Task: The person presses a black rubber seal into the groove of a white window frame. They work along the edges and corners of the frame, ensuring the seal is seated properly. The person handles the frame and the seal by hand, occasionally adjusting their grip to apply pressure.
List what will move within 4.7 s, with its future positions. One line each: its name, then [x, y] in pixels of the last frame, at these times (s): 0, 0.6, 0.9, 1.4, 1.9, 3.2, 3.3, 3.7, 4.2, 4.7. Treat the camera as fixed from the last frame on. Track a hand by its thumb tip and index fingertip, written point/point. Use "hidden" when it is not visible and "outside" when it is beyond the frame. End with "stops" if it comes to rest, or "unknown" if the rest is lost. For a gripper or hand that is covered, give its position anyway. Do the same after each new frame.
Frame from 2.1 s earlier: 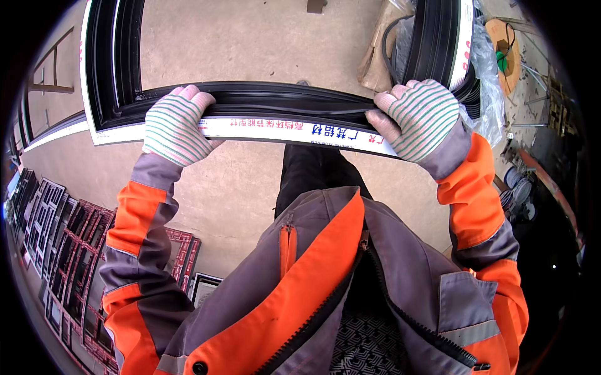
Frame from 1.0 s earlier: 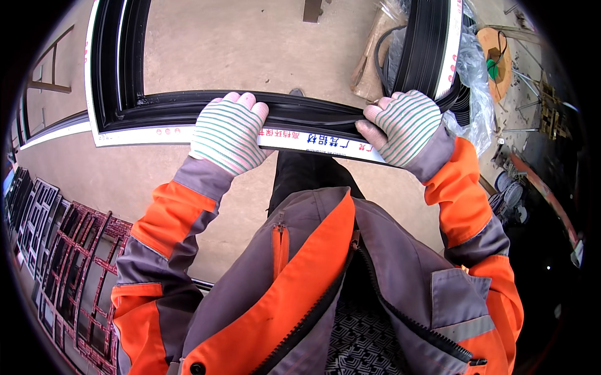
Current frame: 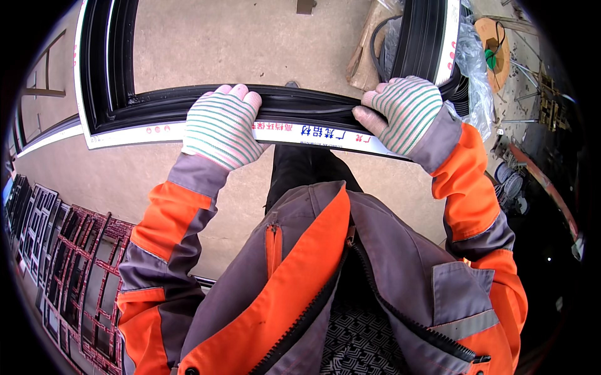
black rubber seal strip: [317, 112] [318, 113] [321, 112] [323, 113] [328, 116] [311, 110] [314, 111] [313, 112] [358, 112] [376, 122]
left hand: [264, 132]/[254, 106] [265, 134]/[260, 106] [279, 134]/[270, 109] [280, 140]/[277, 109] [292, 137]/[287, 119] [239, 132]/[231, 107] [241, 134]/[234, 110] [260, 134]/[254, 107] [295, 138]/[289, 113] [289, 140]/[285, 112]
right hand: [363, 110]/[375, 104] [360, 114]/[373, 107] [359, 115]/[372, 109] [360, 117]/[372, 113] [362, 119]/[376, 116] [360, 115]/[373, 109] [358, 117]/[372, 111] [355, 115]/[370, 110] [406, 118]/[408, 105] [431, 141]/[441, 129]

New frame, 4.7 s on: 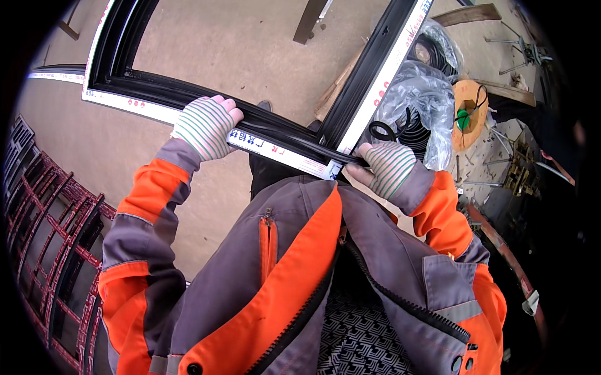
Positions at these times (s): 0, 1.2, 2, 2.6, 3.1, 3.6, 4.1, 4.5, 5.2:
small white and black window frame: [174, 111] [174, 111] [174, 111] [174, 111] [174, 111] [174, 111] [174, 111] [174, 111] [181, 131]
black rubber seal strip: [305, 143] [309, 137] [306, 138] [307, 137] [313, 138] [309, 134] [308, 128] [306, 124] [304, 125]
left hand: [232, 142]/[235, 119] [235, 142]/[241, 117] [254, 148]/[257, 127] [268, 153]/[271, 133] [280, 156]/[283, 140] [278, 156]/[277, 139] [279, 158]/[269, 124] [255, 129]/[229, 129] [258, 111]/[250, 119]
right hand: [353, 169]/[368, 162] [363, 104]/[367, 89] [356, 105]/[360, 89] [353, 102]/[360, 89] [353, 105]/[361, 92] [351, 108]/[361, 95] [338, 102]/[347, 84] [337, 98]/[343, 81] [355, 115]/[346, 83]

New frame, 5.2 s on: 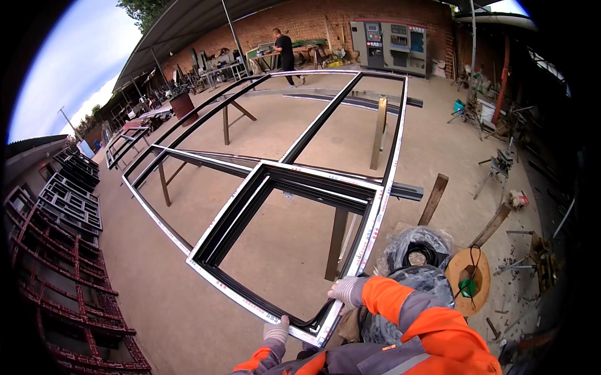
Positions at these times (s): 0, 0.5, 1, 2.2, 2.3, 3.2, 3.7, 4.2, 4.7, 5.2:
small white and black window frame: [244, 298] [240, 296] [228, 286] [223, 257] [222, 256] [226, 262] [225, 256] [222, 257] [255, 325] [252, 330]
black rubber seal strip: [310, 322] [307, 323] [288, 324] [261, 315] [262, 316] [277, 318] [291, 325] [281, 302] [292, 301] [274, 319]
left hand: [286, 317]/[281, 322] [281, 320]/[275, 320] [264, 314]/[259, 313] [247, 298]/[231, 300] [250, 305]/[233, 305] [250, 310]/[238, 308] [245, 309]/[235, 303] [243, 306]/[235, 299] [240, 310]/[230, 305] [243, 314]/[232, 306]
right hand: [342, 314]/[336, 297] [339, 320]/[334, 302] [315, 330]/[318, 314] [275, 331]/[283, 318] [275, 331]/[284, 318] [305, 329]/[307, 315] [325, 340]/[335, 337] [322, 297]/[321, 286] [320, 286]/[315, 283] [291, 313]/[292, 313]

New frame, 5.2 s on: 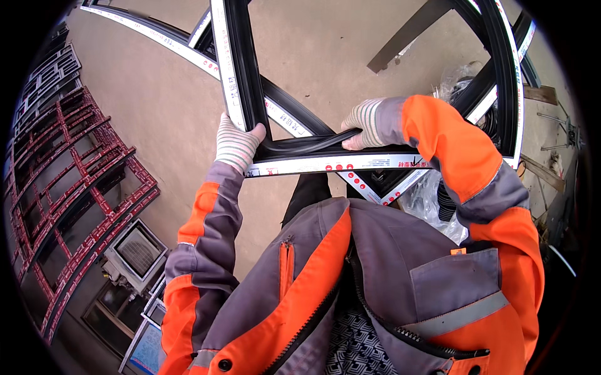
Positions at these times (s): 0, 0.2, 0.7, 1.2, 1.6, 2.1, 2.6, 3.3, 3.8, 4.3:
small white and black window frame: [277, 162] [279, 167] [275, 166] [276, 167] [277, 167] [280, 167] [283, 170] [286, 169] [282, 169] [313, 163]
left hand: [260, 125]/[240, 109] [264, 119]/[246, 105] [248, 106]/[247, 103] [243, 101]/[248, 103] [247, 103]/[248, 103] [263, 128]/[229, 110] [255, 132]/[225, 123] [255, 120]/[224, 123] [257, 116]/[232, 120] [282, 166]/[258, 122]

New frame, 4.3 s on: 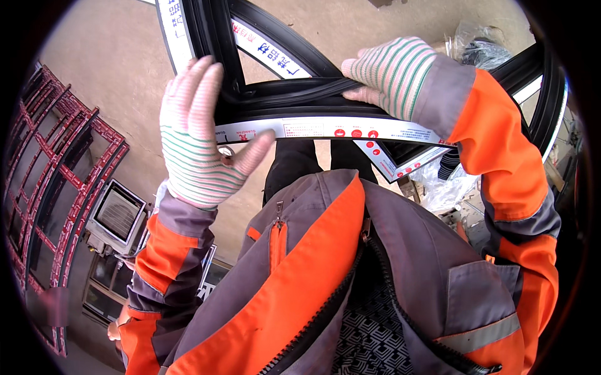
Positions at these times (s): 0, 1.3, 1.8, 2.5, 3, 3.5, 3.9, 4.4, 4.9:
small white and black window frame: [282, 122] [282, 122] [282, 122] [282, 122] [282, 122] [282, 122] [249, 129] stops
black rubber seal strip: [310, 94] [319, 95] [347, 90] [350, 96] [367, 101] [364, 98] [325, 106] [310, 111] [306, 115]
left hand: [263, 125]/[220, 61] [312, 132]/[297, 90] [312, 129]/[293, 93] [310, 131]/[299, 89] [335, 130]/[327, 99] [316, 141]/[295, 71] [172, 77]/[208, 64] [176, 74]/[212, 59] [173, 76]/[215, 65]
right hand: [351, 93]/[354, 72] [347, 93]/[350, 81] [397, 95]/[393, 80] [398, 99]/[394, 86] [403, 105]/[396, 91] [403, 104]/[396, 89] [384, 109]/[381, 92] [363, 109]/[361, 92] [357, 112]/[355, 96]

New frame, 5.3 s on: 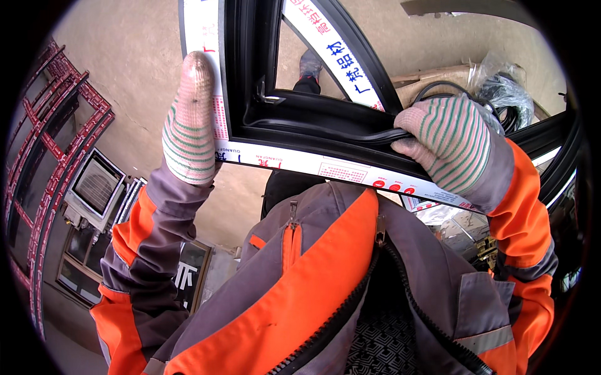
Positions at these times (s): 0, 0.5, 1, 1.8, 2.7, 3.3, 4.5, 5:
small white and black window frame: [282, 152] [284, 153] [283, 151] [285, 156] [291, 156] [269, 131] [240, 123] [247, 133]
black rubber seal strip: [344, 136] [344, 136] [343, 134] [341, 136] [338, 136] [315, 115] [256, 96] [299, 116]
left hand: [192, 56]/[239, 46] [182, 58]/[224, 50] [187, 59]/[226, 47] [171, 65]/[199, 53] [230, 70]/[209, 53] [232, 81]/[182, 75] [210, 91]/[167, 96] [222, 94]/[176, 86]
right hand: [395, 145]/[404, 128] [397, 139]/[391, 118] [394, 138]/[390, 117] [397, 144]/[397, 124] [395, 145]/[399, 125] [374, 129]/[371, 106] unknown

